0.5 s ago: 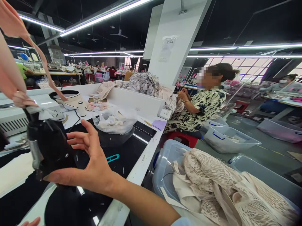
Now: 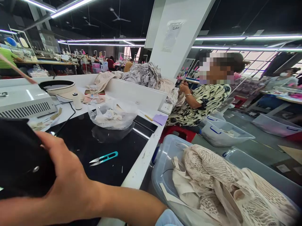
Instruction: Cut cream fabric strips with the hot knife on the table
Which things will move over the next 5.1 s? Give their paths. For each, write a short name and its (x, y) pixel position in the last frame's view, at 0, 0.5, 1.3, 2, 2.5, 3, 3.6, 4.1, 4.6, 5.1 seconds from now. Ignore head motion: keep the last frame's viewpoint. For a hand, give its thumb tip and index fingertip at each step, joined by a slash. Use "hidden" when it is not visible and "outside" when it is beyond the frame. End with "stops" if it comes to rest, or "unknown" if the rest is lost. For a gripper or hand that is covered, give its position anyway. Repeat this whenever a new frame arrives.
black hot knife: (27, 159) (21, 168) outside hidden hidden hidden hidden hidden hidden (52, 151)

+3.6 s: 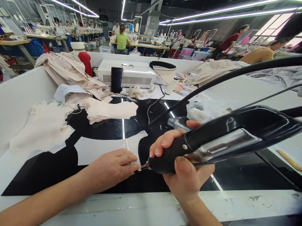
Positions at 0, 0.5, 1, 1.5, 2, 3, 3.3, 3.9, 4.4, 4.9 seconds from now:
black hot knife: (223, 139) (222, 138) (221, 148) (233, 126) (220, 131) (219, 127) (231, 130) (217, 125) (228, 130) (232, 127)
cream fabric piece with edge strip: (109, 148) (109, 148) (109, 149) (98, 155) (99, 155) (102, 156) (101, 156) (102, 156) stops
left hand: (134, 171)/(140, 167) (134, 170)/(140, 167) (134, 174)/(140, 170) (140, 168)/(144, 170) (143, 158)/(141, 158) (147, 150)/(145, 156) (146, 155)/(145, 155) (145, 151)/(145, 157) (148, 154)/(147, 159) (146, 154)/(145, 160)
right hand: (176, 152)/(190, 124) (175, 151)/(189, 123) (176, 162)/(188, 129) (196, 125)/(209, 122) (180, 132)/(201, 125) (183, 127)/(201, 123) (187, 133)/(206, 125) (178, 128)/(198, 121) (189, 135)/(205, 124) (194, 129)/(207, 126)

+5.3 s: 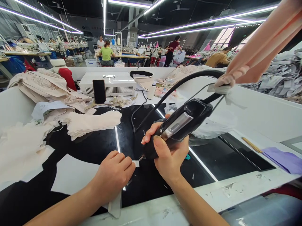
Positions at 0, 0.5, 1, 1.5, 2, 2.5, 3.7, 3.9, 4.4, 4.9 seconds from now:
black hot knife: (177, 127) (179, 127) (176, 128) (187, 130) (180, 133) (175, 130) (166, 128) (163, 128) (173, 128) (173, 136)
left hand: (131, 163)/(131, 169) (130, 163)/(130, 170) (131, 163)/(129, 170) (132, 166)/(133, 169) (133, 165)/(133, 168) (131, 166)/(131, 168) (119, 173)/(129, 172) stops
right hand: (153, 133)/(165, 127) (154, 133)/(165, 128) (151, 134)/(164, 127) (158, 137)/(169, 129) (153, 139)/(165, 131) (149, 135)/(164, 129) (140, 136)/(152, 128) (139, 135)/(151, 127) (147, 135)/(159, 124) (147, 146)/(157, 125)

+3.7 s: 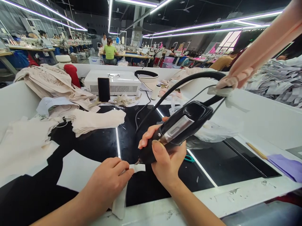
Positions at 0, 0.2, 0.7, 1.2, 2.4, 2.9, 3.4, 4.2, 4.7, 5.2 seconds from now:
black hot knife: (177, 130) (173, 130) (184, 131) (186, 138) (197, 146) (203, 158) (204, 166) (200, 173) (201, 174) (191, 146)
cream fabric piece with edge strip: (87, 171) (87, 171) (87, 172) (87, 172) (90, 170) (90, 168) (93, 168) (93, 161) (96, 165) (99, 167)
left hand: (122, 172)/(132, 172) (122, 172)/(132, 172) (121, 172)/(131, 171) (122, 171)/(131, 170) (113, 175)/(126, 168) (109, 180)/(124, 177) (111, 182)/(124, 179) (114, 179)/(122, 183) (111, 186)/(124, 186) (121, 207)/(129, 187)
right hand: (150, 137)/(161, 129) (149, 136)/(160, 128) (157, 135)/(169, 125) (158, 148)/(167, 126) (162, 153)/(177, 138) (156, 161)/(181, 144) (156, 169)/(182, 156) (148, 177)/(174, 156) (153, 179)/(171, 159) (154, 154)/(169, 134)

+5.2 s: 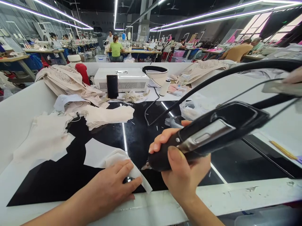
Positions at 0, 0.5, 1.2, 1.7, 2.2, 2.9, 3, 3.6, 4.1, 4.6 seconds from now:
black hot knife: (208, 135) (188, 134) (184, 134) (197, 139) (186, 134) (195, 141) (195, 141) (177, 130) (176, 131) (180, 131)
left hand: (133, 196)/(140, 178) (131, 196)/(141, 178) (131, 191)/(140, 178) (127, 192)/(139, 178) (129, 190)/(139, 178) (128, 191)/(138, 175) (127, 192)/(139, 175) (127, 195)/(137, 179) (130, 197)/(137, 177) (129, 194)/(135, 176)
right hand: (168, 143)/(183, 125) (154, 143)/(170, 127) (147, 143)/(167, 135) (155, 147)/(175, 134) (152, 143)/(170, 130) (148, 151)/(170, 142) (150, 151)/(169, 142) (148, 142)/(160, 132) (142, 143)/(159, 131) (146, 143)/(159, 132)

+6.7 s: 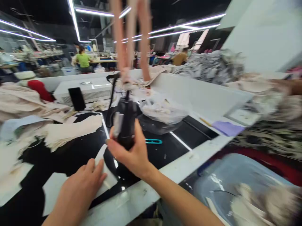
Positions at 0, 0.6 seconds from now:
black hot knife: (126, 124) (138, 132)
cream fabric piece with edge strip: (97, 166) (91, 171)
left hand: (100, 168)/(103, 167) (107, 186)/(113, 183)
right hand: (102, 141)/(117, 132) (114, 151)/(127, 138)

